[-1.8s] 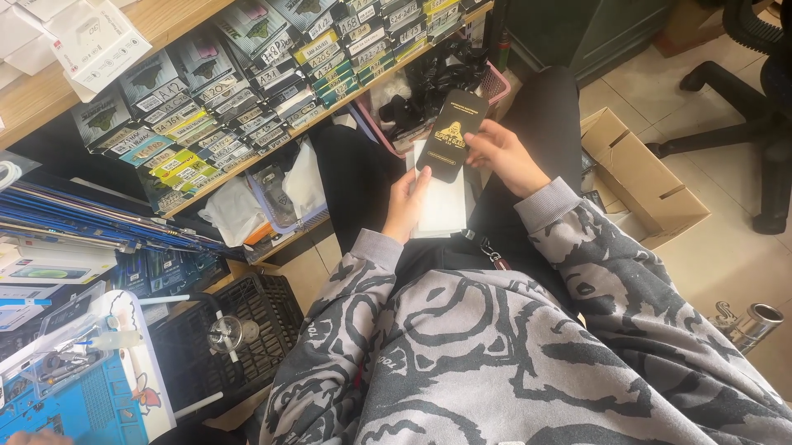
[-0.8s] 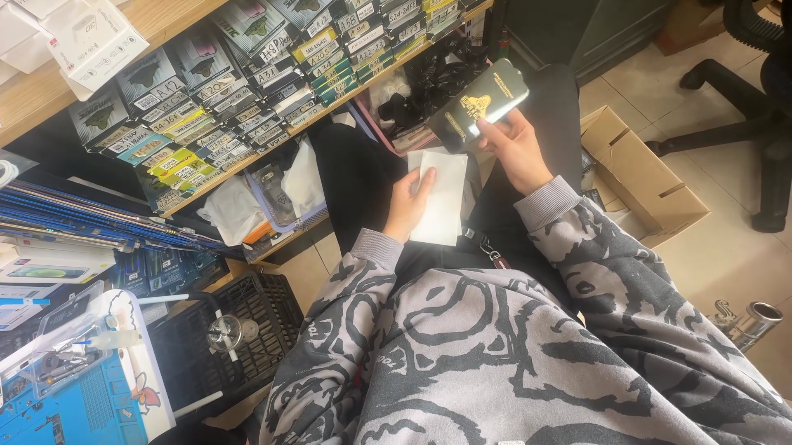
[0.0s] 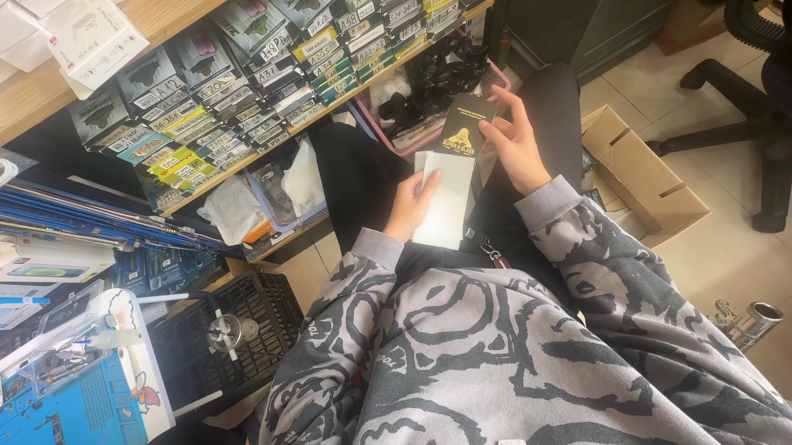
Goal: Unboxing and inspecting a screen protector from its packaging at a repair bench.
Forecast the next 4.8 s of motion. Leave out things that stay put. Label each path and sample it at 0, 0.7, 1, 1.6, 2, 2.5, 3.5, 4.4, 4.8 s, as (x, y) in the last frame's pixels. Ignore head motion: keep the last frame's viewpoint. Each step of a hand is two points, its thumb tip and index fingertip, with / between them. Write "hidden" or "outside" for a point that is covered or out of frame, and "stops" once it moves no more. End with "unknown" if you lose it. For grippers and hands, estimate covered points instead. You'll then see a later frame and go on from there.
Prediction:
white paper sleeve: (444, 200) (442, 198) (439, 198) (599, 91) (605, 228) (610, 224) hidden hidden hidden
right hand: (482, 120)/(489, 87) (461, 144)/(452, 138) (453, 157)/(446, 151) (636, 120)/(642, 100) (624, 207)/(632, 205) (593, 229)/(609, 233) (513, 102)/(504, 99) (465, 133)/(460, 140) (460, 145)/(456, 151)

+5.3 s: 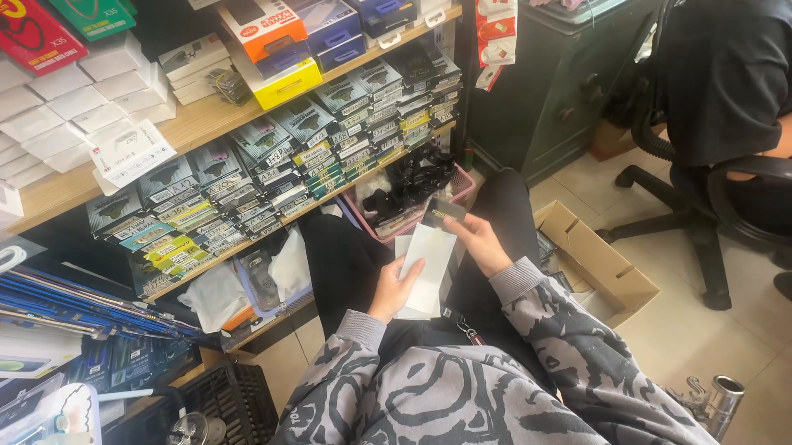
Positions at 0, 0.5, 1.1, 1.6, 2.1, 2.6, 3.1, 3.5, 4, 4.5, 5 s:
black screen protector with gold logo: (442, 216) (467, 203) (435, 230) (432, 225) (434, 229) (435, 229) (430, 226) (433, 228) (425, 226) stops
white paper sleeve: (426, 267) (412, 261) (421, 283) (420, 282) (422, 284) (423, 285) (420, 284) stops
left hand: (426, 259)/(428, 265) (410, 251)/(412, 259) (423, 254)/(426, 270) (417, 254)/(422, 268) (421, 254)/(426, 268) (422, 254)/(426, 267) (417, 253)/(423, 266) (420, 254)/(424, 265) (414, 250)/(420, 262) stops
right hand: (439, 216)/(436, 220) (488, 188)/(483, 194) (452, 215)/(459, 182) (420, 249)/(403, 245) (432, 234)/(425, 206) (430, 234)/(418, 219) (421, 248)/(409, 227) (429, 236)/(417, 224) (422, 242)/(414, 216) (425, 240)/(413, 229) (429, 233)/(423, 205)

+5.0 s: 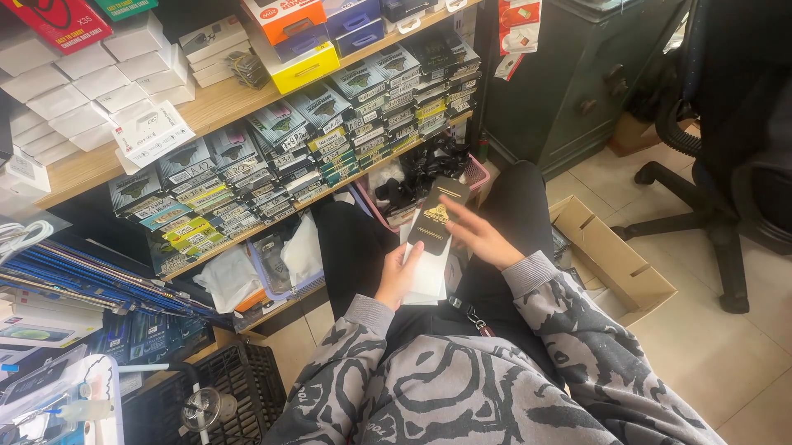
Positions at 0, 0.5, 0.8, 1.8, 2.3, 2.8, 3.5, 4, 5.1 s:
right hand: (443, 222)/(438, 194) (435, 249)/(419, 250) (442, 233)/(430, 234) (434, 258)/(416, 241) (455, 211)/(460, 178) (434, 256)/(416, 243) (435, 247)/(421, 225) (452, 216)/(447, 193) (457, 209)/(464, 178)

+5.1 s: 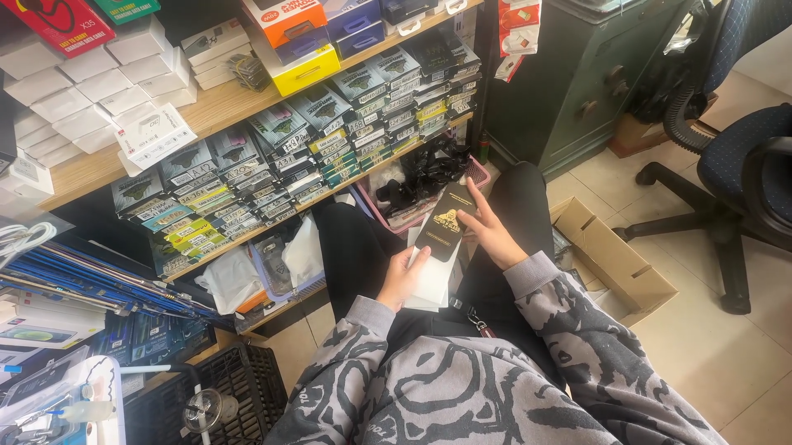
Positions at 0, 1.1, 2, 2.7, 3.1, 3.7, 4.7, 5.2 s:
black screen protector with gold logo: (445, 221) (435, 213) (447, 219) (445, 219) (440, 230) (467, 196) (446, 218) (446, 221)
left hand: (435, 246)/(439, 263) (423, 240)/(429, 252) (432, 247)/(437, 261) (434, 245)/(437, 257) (419, 235)/(434, 245) (432, 247)/(435, 251) stops
right hand: (458, 210)/(465, 179) (443, 227)/(429, 230) (435, 254)/(418, 242) (450, 222)/(448, 210) (440, 231)/(439, 227) (471, 206)/(477, 194) (451, 231)/(443, 223) (460, 218)/(457, 198)

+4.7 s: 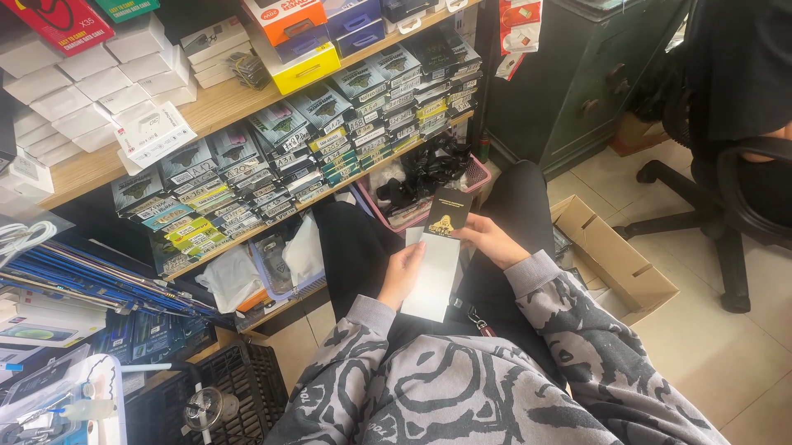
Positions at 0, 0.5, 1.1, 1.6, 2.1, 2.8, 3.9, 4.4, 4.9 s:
black screen protector with gold logo: (447, 216) (446, 219) (435, 230) hidden hidden hidden hidden hidden hidden
white paper sleeve: (432, 277) (431, 277) (430, 276) (437, 259) (453, 230) (612, 290) (593, 301) (596, 302) (602, 304)
left hand: (429, 242)/(433, 243) (427, 245)/(431, 245) (421, 242)/(429, 242) (432, 244)/(437, 248) (418, 237)/(432, 242) (422, 248)/(440, 253) (423, 248)/(438, 248) (428, 255)/(435, 246) (437, 256)/(436, 243)
right hand: (452, 230)/(444, 222) (460, 217)/(457, 196) (449, 230)/(441, 224) (451, 223)/(447, 212) (477, 204)/(478, 190) (620, 301)/(629, 295) (578, 311)/(580, 302) (548, 179)/(546, 175) (445, 232)/(444, 223)

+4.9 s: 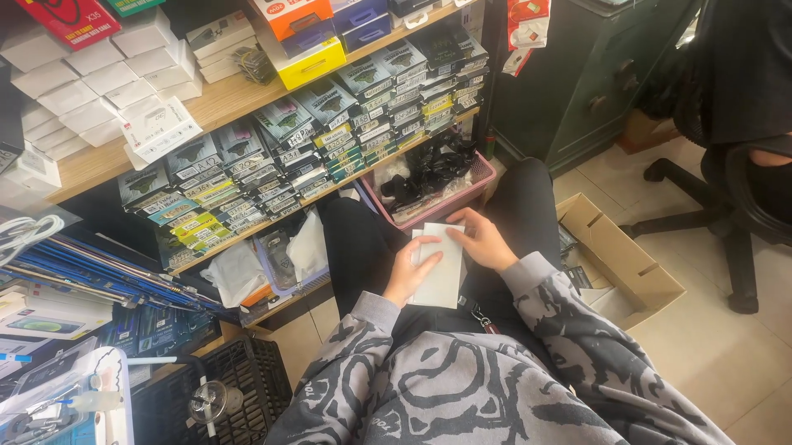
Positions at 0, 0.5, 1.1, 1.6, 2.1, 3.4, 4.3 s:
black screen protector with gold logo: hidden hidden (472, 207) (482, 196) (469, 208) (456, 218) (455, 216)
left hand: (442, 253)/(441, 240) (441, 250)/(446, 253) (444, 248)/(448, 259) (439, 243)/(443, 252) stops
right hand: (450, 229)/(449, 221) (460, 213)/(455, 216) (485, 193)/(477, 199) (495, 188)/(508, 195) (481, 192)/(477, 196) (461, 208)/(454, 188) (447, 224)/(436, 204)

